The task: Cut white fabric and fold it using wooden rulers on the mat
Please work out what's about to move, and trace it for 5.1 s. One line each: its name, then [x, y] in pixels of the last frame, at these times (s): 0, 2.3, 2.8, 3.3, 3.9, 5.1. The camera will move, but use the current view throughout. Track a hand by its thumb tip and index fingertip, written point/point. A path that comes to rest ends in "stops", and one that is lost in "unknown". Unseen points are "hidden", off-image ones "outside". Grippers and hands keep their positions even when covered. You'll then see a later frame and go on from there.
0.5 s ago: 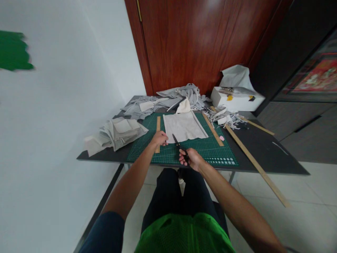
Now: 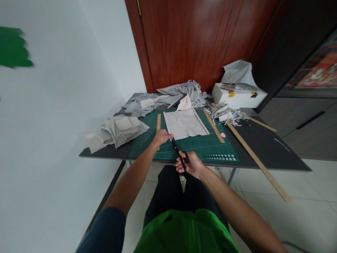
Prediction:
black scissors: [179, 152] hidden [174, 157] [173, 155] [172, 152] [169, 148]
left hand: [172, 136]/[169, 138] [167, 142]/[164, 142] [166, 142]/[165, 143] [169, 136]/[166, 136] [163, 135]/[165, 138] [163, 134]/[164, 137]

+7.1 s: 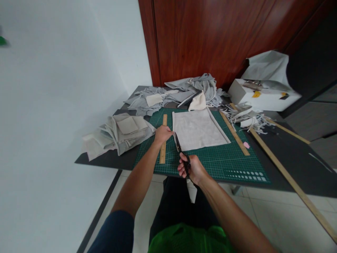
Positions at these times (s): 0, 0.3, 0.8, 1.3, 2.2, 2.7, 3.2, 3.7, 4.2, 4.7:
black scissors: [181, 152] [180, 151] [180, 148] [179, 145] [178, 142] [178, 140] [177, 137] [176, 136] [175, 133] [174, 132]
left hand: [173, 133]/[171, 133] [173, 132]/[172, 133] [173, 132]/[171, 133] [171, 133]/[171, 134] [169, 124]/[169, 124] [170, 124]/[169, 125] [170, 124]/[171, 120] [170, 124]/[170, 123] stops
right hand: [179, 153]/[180, 161] [178, 152]/[179, 160] [178, 150]/[179, 156] [177, 148]/[177, 153] unknown

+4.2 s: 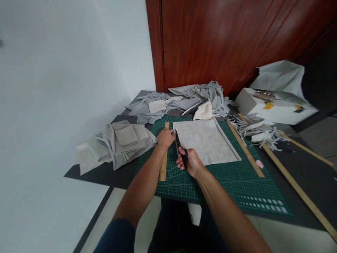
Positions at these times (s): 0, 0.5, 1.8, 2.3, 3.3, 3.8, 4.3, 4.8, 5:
black scissors: [180, 146] [179, 145] [178, 138] [178, 136] [203, 145] [220, 148] [236, 150] [253, 147] [256, 145]
thin white fabric strip: [175, 143] [176, 143] [176, 145] [176, 145] [175, 147] [197, 140] [217, 132] [248, 122] [249, 124]
left hand: [173, 134]/[174, 133] [173, 134]/[174, 133] [172, 134]/[174, 135] [172, 134]/[174, 135] [174, 140]/[171, 138] [200, 128]/[202, 130] [216, 129]/[218, 126] [242, 121]/[245, 114] [232, 125]/[241, 119]
right hand: [179, 149]/[179, 153] [178, 146]/[179, 152] [177, 139]/[177, 144] [177, 138]/[177, 141] [198, 149]/[200, 154] [214, 152]/[215, 157] [230, 152]/[230, 157] [246, 147]/[245, 152] [247, 147]/[247, 150]

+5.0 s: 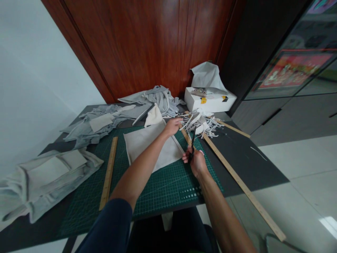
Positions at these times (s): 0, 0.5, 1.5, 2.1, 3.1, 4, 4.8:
black scissors: [193, 143] [183, 147] [177, 151] [175, 151] [175, 152] [157, 166] hidden
square white fabric piece: [152, 146] [150, 154] [154, 160] [154, 151] [163, 142] [160, 146] [160, 146]
left hand: [179, 127]/[185, 120] [166, 150]/[167, 142] [164, 152]/[164, 143] [166, 140]/[156, 135] [173, 141]/[169, 134] [140, 164]/[142, 164] [140, 169]/[138, 165]
right hand: [187, 146]/[187, 150] [178, 149]/[178, 153] [172, 154]/[172, 158] [170, 154]/[169, 159] [170, 156]/[170, 160] [154, 176]/[154, 180] unknown

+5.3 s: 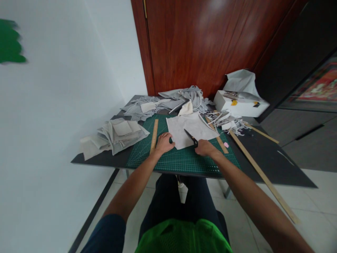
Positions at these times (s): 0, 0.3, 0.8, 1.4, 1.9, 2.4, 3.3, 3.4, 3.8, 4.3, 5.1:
black scissors: hidden [191, 143] [190, 157] [193, 167] [190, 163] [188, 159] [186, 157] [186, 156] [185, 154] [183, 152] [182, 150]

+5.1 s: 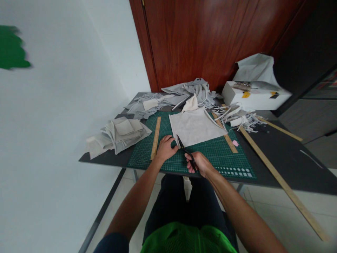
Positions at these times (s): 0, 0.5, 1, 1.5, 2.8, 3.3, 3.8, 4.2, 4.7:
black scissors: [184, 150] [184, 148] [182, 146] [181, 144] [180, 141] [178, 139] [177, 137] [176, 136] [175, 134]
left hand: [176, 146]/[177, 140] [176, 146]/[177, 140] [176, 146]/[176, 141] [175, 146]/[177, 142] [173, 125]/[176, 125] [169, 126]/[171, 126] stops
right hand: [185, 155]/[187, 161] [184, 153]/[186, 159] [182, 151]/[184, 156] [181, 148]/[182, 153] [180, 146]/[180, 149] [179, 144]/[179, 148] [177, 142]/[178, 146] [177, 140]/[177, 144] [175, 138]/[175, 141]

